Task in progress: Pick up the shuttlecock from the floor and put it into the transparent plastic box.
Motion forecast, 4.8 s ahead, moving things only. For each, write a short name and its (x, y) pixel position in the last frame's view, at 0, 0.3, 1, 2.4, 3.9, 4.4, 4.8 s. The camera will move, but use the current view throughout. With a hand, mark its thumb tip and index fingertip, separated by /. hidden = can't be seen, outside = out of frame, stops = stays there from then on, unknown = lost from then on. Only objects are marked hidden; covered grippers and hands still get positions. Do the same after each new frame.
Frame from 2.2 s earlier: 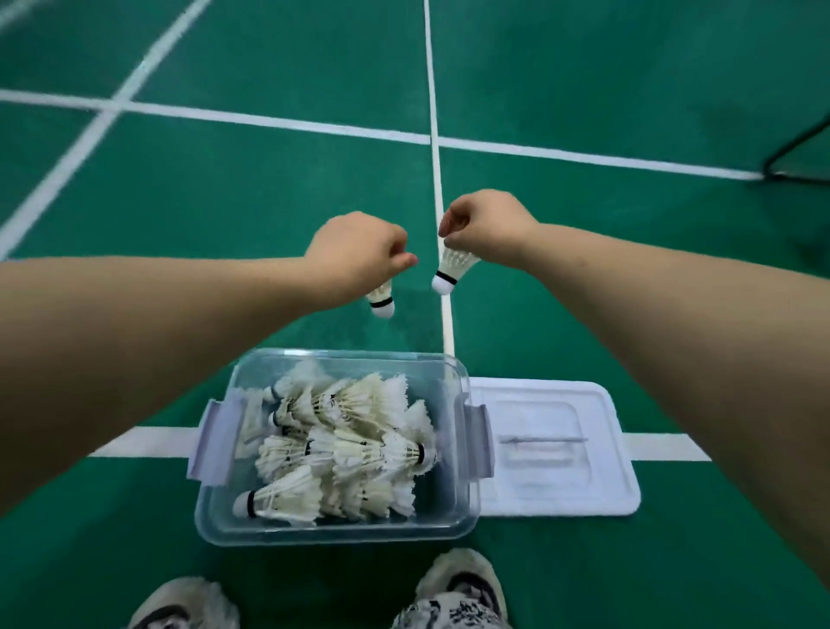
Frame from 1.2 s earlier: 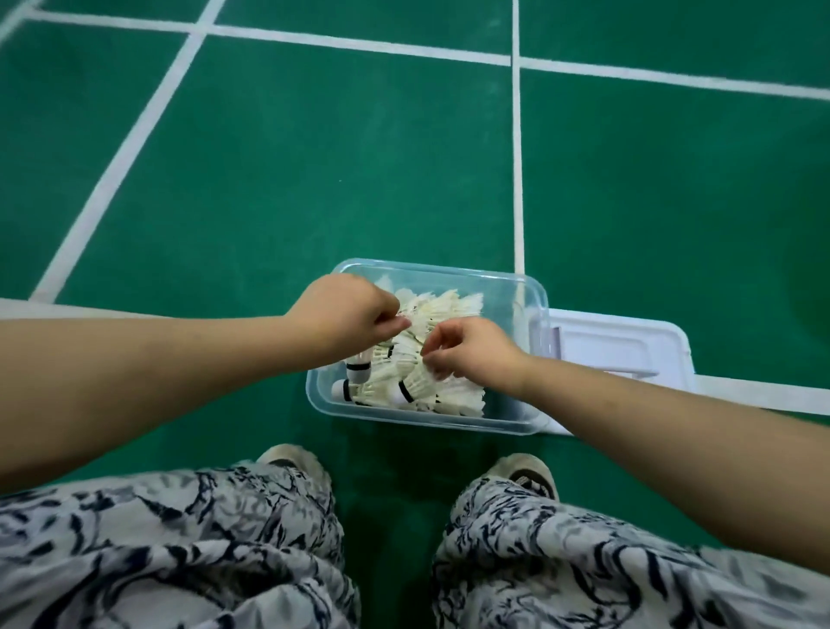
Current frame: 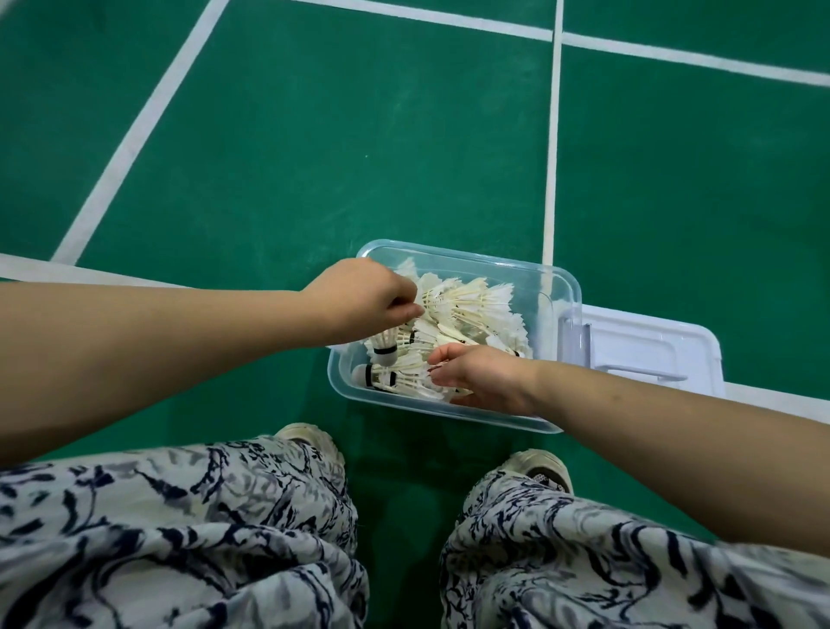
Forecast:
white feather shuttlecock: (384, 344) (399, 351) (470, 350) (413, 389) stops
white feather shuttlecock: hidden hidden hidden hidden (348, 302) (352, 282) (374, 225)
white feather shuttlecock: hidden hidden hidden hidden (393, 279) (397, 265) (431, 248)
left hand: (426, 302)/(392, 308) (438, 310)/(407, 313) (491, 334)/(474, 330) (420, 257)/(427, 233) (341, 283)/(339, 268) (342, 270)/(338, 271) (361, 222)/(355, 227)
right hand: (430, 380)/(426, 366) (435, 366)/(430, 354) (479, 340)/(488, 350) (482, 262)/(482, 240) (407, 272)/(423, 283) (408, 254)/(417, 265) (447, 239)/(452, 254)

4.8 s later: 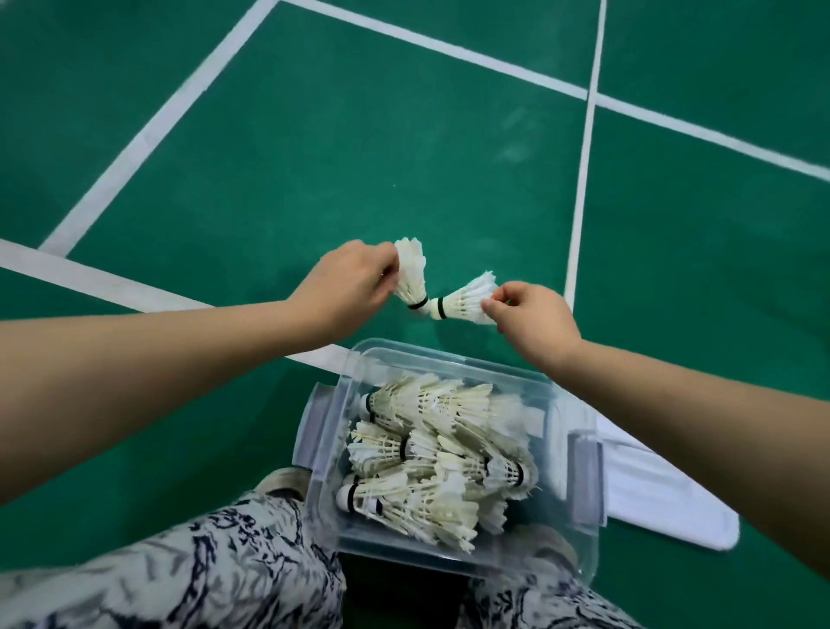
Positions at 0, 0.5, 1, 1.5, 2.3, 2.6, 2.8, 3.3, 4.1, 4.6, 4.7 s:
white feather shuttlecock: (411, 274) (420, 399) (392, 406) (406, 352) (419, 319) (432, 348) (442, 339) (481, 335) (560, 364) (545, 378) (538, 382)
white feather shuttlecock: (464, 302) (530, 423) (540, 437) (541, 379) (551, 323) (539, 380) (513, 392) (487, 390) (504, 393) (504, 393) hidden
left hand: (397, 267)/(388, 271) (454, 342)/(445, 338) (446, 354)/(426, 342) (463, 301)/(440, 297) (479, 273)/(458, 265) (485, 316)/(465, 294) (478, 314)/(456, 300) (495, 307)/(481, 308) (554, 333)/(566, 318) (479, 390)/(499, 347) (477, 398)/(500, 356)
right hand: (483, 295)/(486, 312) (556, 392)/(561, 417) (520, 394)/(520, 405) (523, 332)/(521, 342) (572, 289)/(569, 303) (563, 367)/(568, 391) (532, 384)/(535, 401) (501, 412)/(532, 431) (565, 363)/(562, 364) (561, 364)/(563, 374) (554, 368)/(556, 381)

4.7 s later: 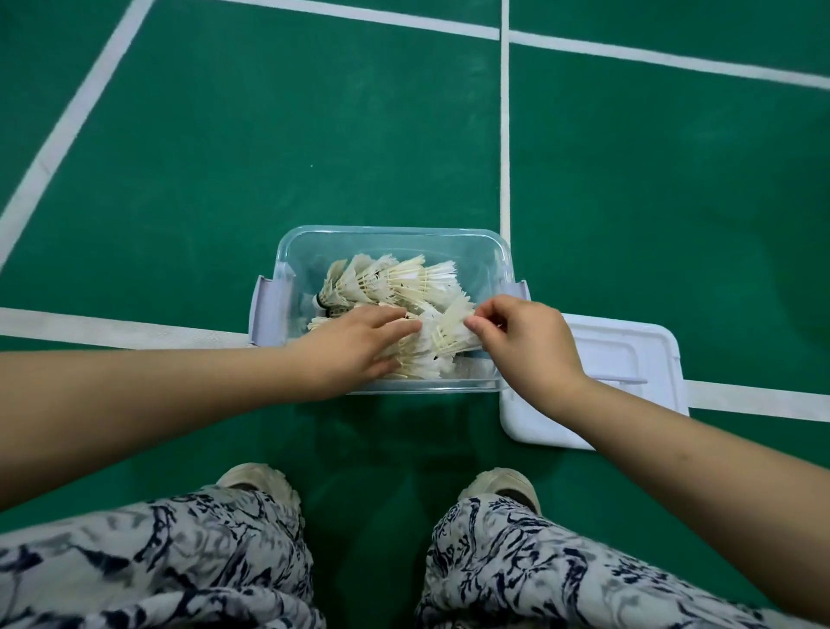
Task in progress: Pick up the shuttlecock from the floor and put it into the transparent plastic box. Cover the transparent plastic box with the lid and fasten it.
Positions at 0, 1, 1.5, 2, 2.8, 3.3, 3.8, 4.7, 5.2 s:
white plastic box lid with handle: (597, 377) (597, 377) (597, 377) (594, 387) (717, 379) (519, 321) (393, 303) (394, 311) (398, 309)
left hand: (402, 359)/(421, 314) (468, 359)/(469, 329) (593, 361)/(607, 319) (586, 362)/(598, 327) (632, 348)/(627, 299) (471, 298)/(460, 260) (343, 282)/(344, 284) (302, 306)/(304, 266) (291, 297)/(277, 307)
right hand: (465, 314)/(472, 327) (500, 330)/(498, 352) (631, 366)/(627, 383) (624, 383)/(611, 379) (724, 345)/(723, 356) (526, 283)/(535, 292) (425, 268)/(420, 288) (434, 305)/(430, 274) (492, 303)/(508, 328)

